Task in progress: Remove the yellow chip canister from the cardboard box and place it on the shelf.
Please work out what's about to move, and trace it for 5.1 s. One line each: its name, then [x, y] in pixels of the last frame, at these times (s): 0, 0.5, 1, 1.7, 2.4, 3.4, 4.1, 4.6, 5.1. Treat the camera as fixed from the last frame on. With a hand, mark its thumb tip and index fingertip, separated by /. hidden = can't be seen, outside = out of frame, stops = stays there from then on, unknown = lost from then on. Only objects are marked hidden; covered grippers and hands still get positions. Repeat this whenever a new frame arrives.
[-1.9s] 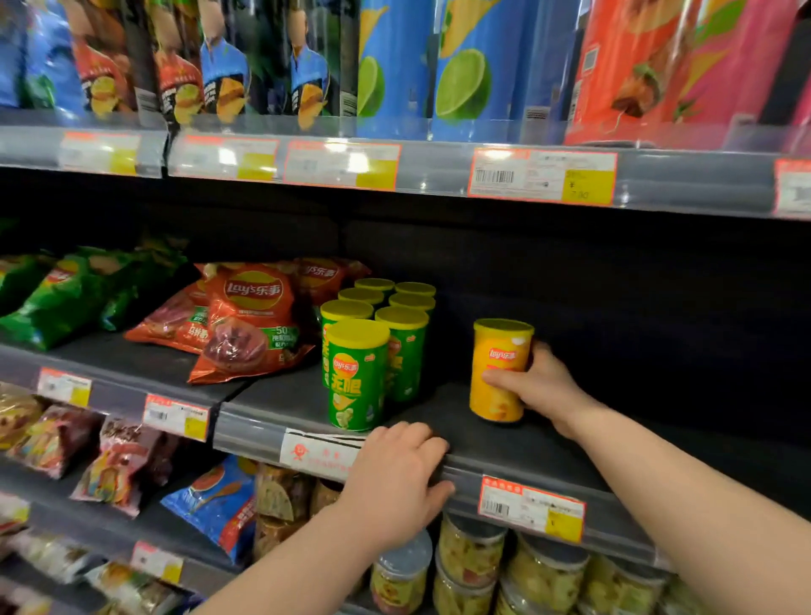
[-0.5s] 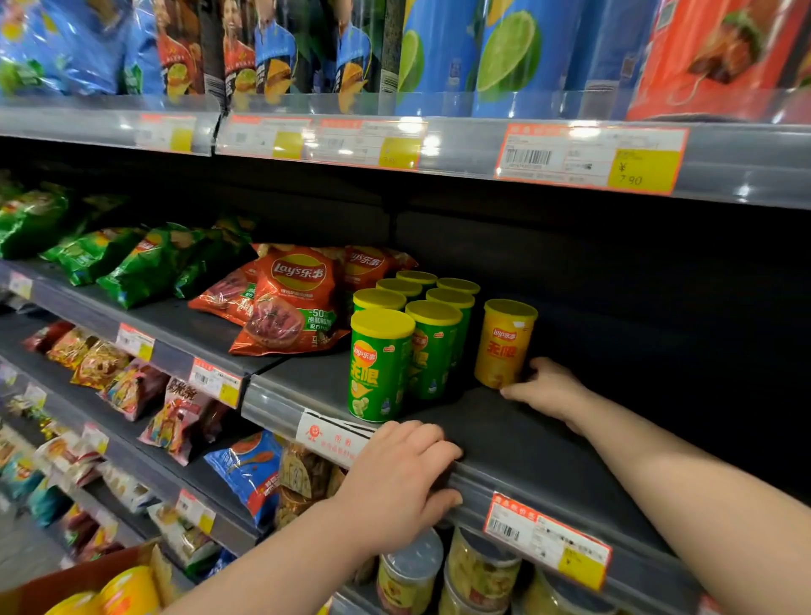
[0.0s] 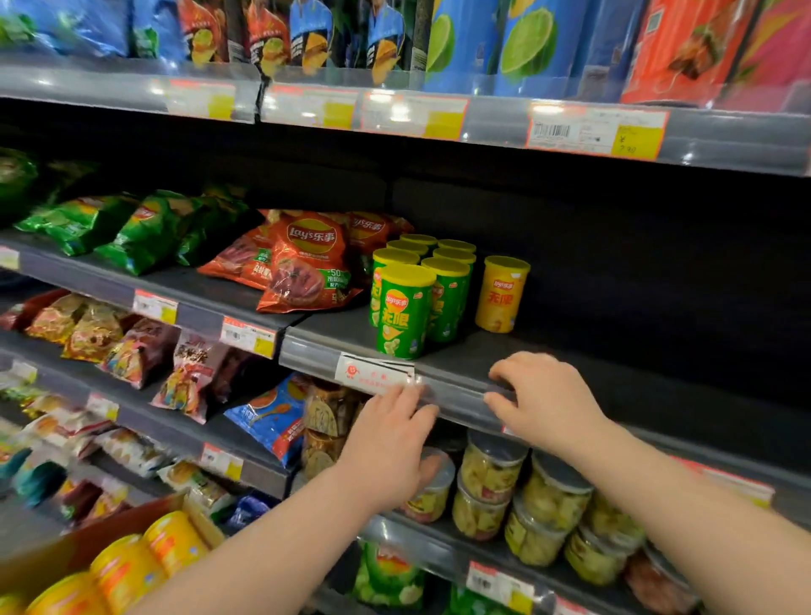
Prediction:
yellow chip canister: hidden outside outside outside outside outside outside [195, 581] [411, 438]
yellow chip canister: [70, 599] [70, 599] [70, 599] [70, 599] outside outside outside [276, 575] [507, 388]
left hand: [441, 456]/[432, 407] outside/[276, 556] outside outside outside outside outside outside/[171, 568] [438, 478]/[406, 420]
right hand: [478, 387]/[483, 365] [353, 584]/[362, 533] outside outside outside/[73, 597] outside outside/[146, 580] outside/[316, 512] [492, 418]/[528, 353]

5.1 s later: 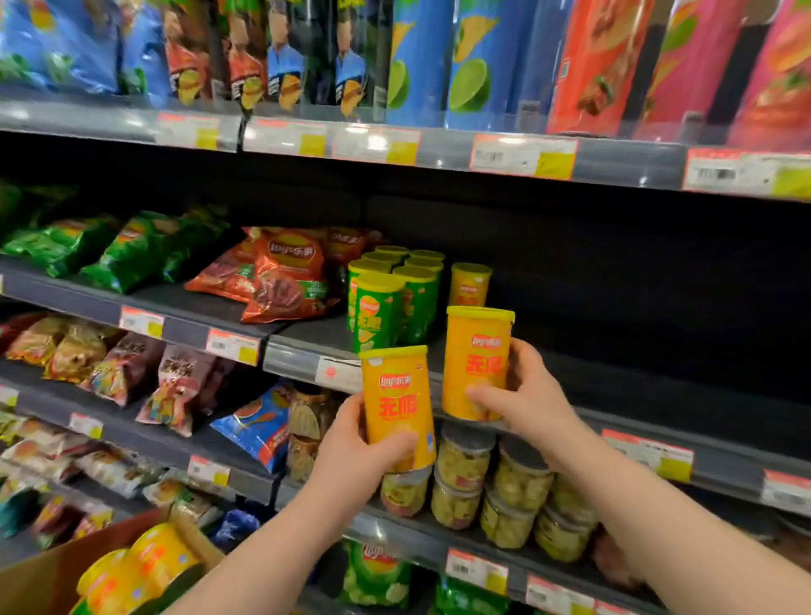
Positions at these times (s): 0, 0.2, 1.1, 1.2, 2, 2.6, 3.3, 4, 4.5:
yellow chip canister: [398, 408] [449, 361] [463, 314] [463, 314] [475, 313] [471, 303] [469, 298] [482, 296] [482, 296]
yellow chip canister: [476, 363] [518, 332] [520, 308] [521, 304] stops
left hand: [420, 434]/[393, 393] [471, 386]/[443, 356] [482, 337]/[443, 304] [482, 335]/[445, 302] [469, 357]/[446, 367] [458, 358]/[437, 371] [456, 360]/[437, 373] [427, 408]/[411, 386] [338, 505]/[316, 490]
right hand: [465, 388]/[495, 335] [507, 349]/[539, 309] [511, 329]/[530, 303] [509, 325]/[531, 301] [464, 327]/[485, 305] [460, 313]/[481, 304] [457, 316]/[480, 310] [435, 384]/[433, 370] [388, 512]/[389, 483]

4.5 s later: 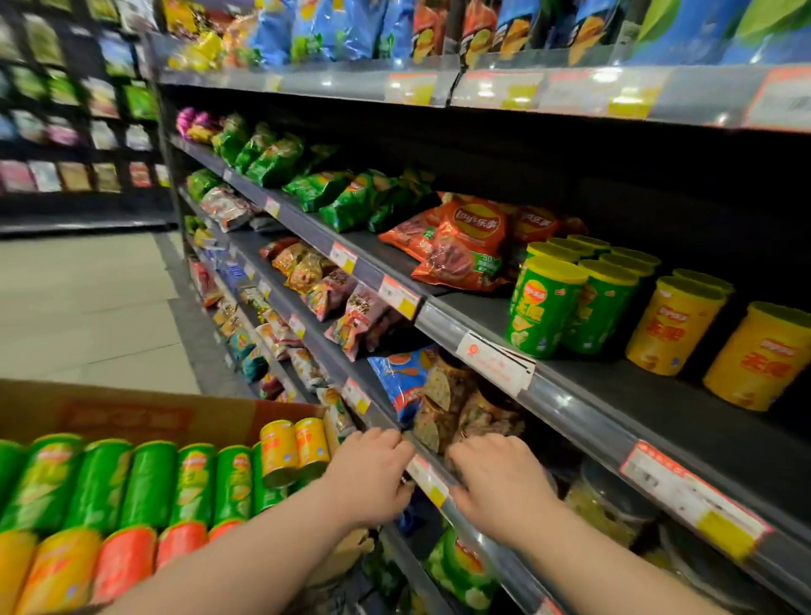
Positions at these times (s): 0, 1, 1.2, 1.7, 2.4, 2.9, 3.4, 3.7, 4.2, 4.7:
yellow chip canister: [279, 453] [279, 453] [279, 453] [279, 453] [263, 460] [256, 481] [223, 481] [197, 483] [301, 460] [473, 456]
yellow chip canister: [312, 446] [312, 446] [312, 446] [312, 446] [296, 454] [292, 474] [272, 480] [255, 479] [356, 473] [597, 448]
left hand: [412, 483]/[402, 459] [100, 576]/[113, 541] [119, 564]/[131, 534] [220, 492]/[217, 473] [274, 458]/[245, 459] [272, 481]/[239, 482] [246, 482]/[214, 478] [224, 488]/[194, 472] [319, 481]/[300, 442] [495, 485]/[468, 408]
right hand: [457, 519]/[469, 491] [212, 557]/[228, 530] [241, 526]/[253, 506] [297, 463]/[302, 451] [285, 457]/[311, 448] [274, 477]/[304, 468] [247, 492]/[279, 481] [222, 490]/[264, 480] [325, 474]/[365, 464] [548, 448]/[617, 424]

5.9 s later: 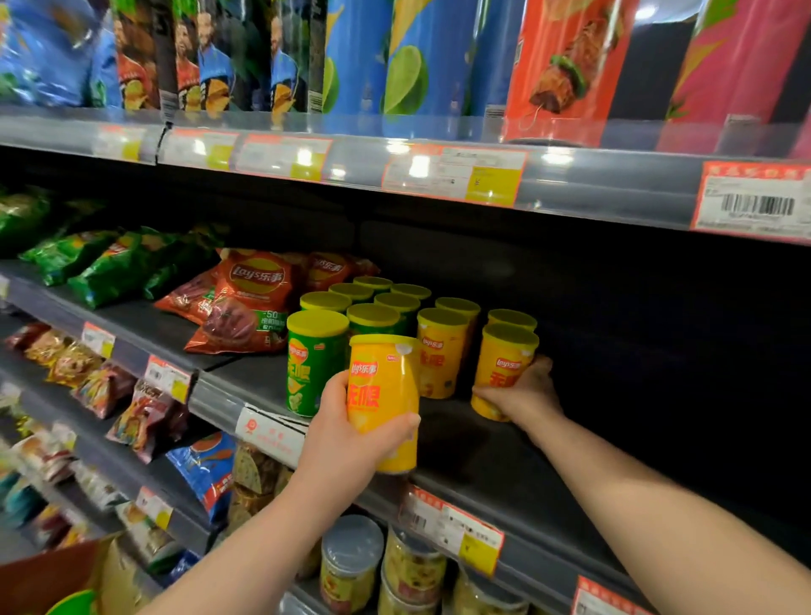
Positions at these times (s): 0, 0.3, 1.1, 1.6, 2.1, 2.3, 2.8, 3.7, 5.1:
yellow chip canister: [383, 403] [381, 397] [430, 391] [425, 377] [422, 374] [420, 372] [423, 366] stops
left hand: [414, 413]/[371, 370] [411, 411]/[369, 362] [420, 436]/[399, 391] [397, 439]/[371, 443] [395, 438]/[371, 440] [394, 438]/[369, 443] [385, 463]/[361, 444] outside outside
right hand: [470, 387]/[524, 361] [465, 385]/[521, 361] [408, 399]/[455, 361] [396, 400]/[440, 367] [394, 398]/[438, 368] [397, 405]/[442, 375] [391, 431]/[408, 407] outside outside

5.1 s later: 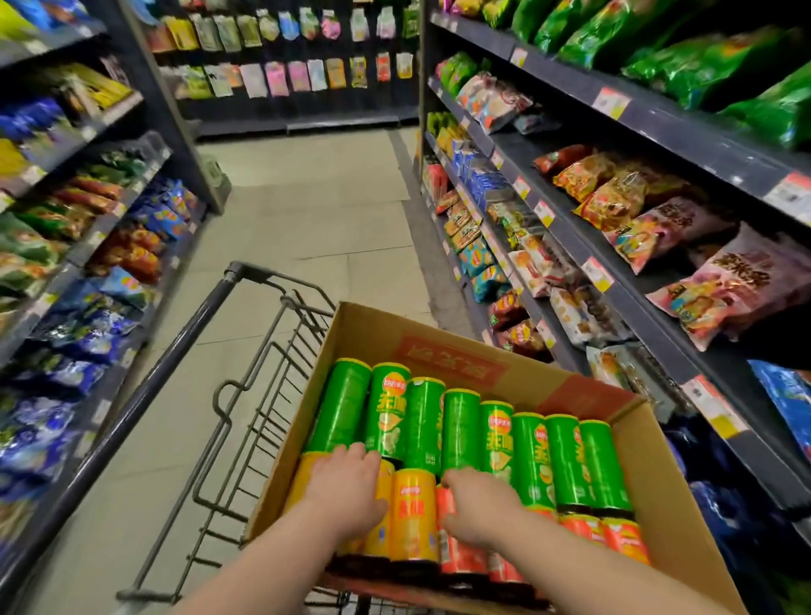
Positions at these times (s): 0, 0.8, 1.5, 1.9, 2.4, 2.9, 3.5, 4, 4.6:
yellow chip canister: [376, 511] [375, 524] [385, 519] [390, 509] [444, 542] outside hidden hidden hidden
yellow chip canister: [414, 516] [419, 535] [424, 533] [446, 512] [518, 563] outside hidden hidden hidden
left hand: [385, 496]/[374, 457] [398, 481]/[382, 458] [396, 523]/[398, 466] [410, 495]/[380, 434] [484, 513]/[430, 430] outside/[702, 530] unknown
right hand: [443, 514]/[444, 484] [406, 504]/[434, 485] [407, 517]/[433, 484] [432, 493]/[464, 444] [493, 527]/[541, 465] outside unknown

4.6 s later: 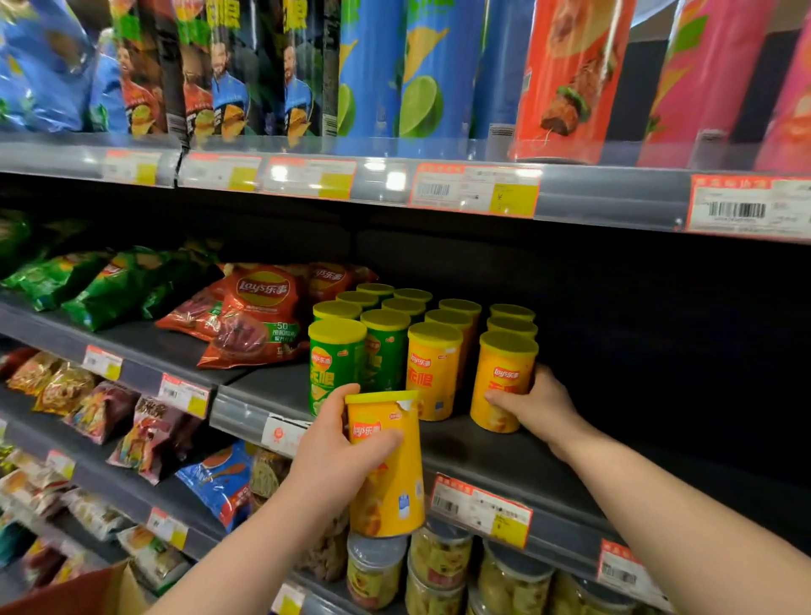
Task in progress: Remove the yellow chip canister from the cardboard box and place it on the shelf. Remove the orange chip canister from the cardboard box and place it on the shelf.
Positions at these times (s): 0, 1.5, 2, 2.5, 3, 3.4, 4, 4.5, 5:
yellow chip canister: [385, 463] [420, 387] [423, 383] [420, 383] [430, 379] [430, 379] hidden hidden hidden
left hand: [397, 425]/[361, 377] [408, 432]/[381, 360] [401, 432]/[388, 371] [401, 455]/[397, 436] [358, 499]/[351, 473] outside/[226, 586] outside outside outside
right hand: [480, 394]/[512, 363] [396, 416]/[446, 367] [400, 408]/[445, 369] [397, 412]/[446, 372] [351, 475]/[353, 448] [281, 605]/[281, 562] outside outside outside

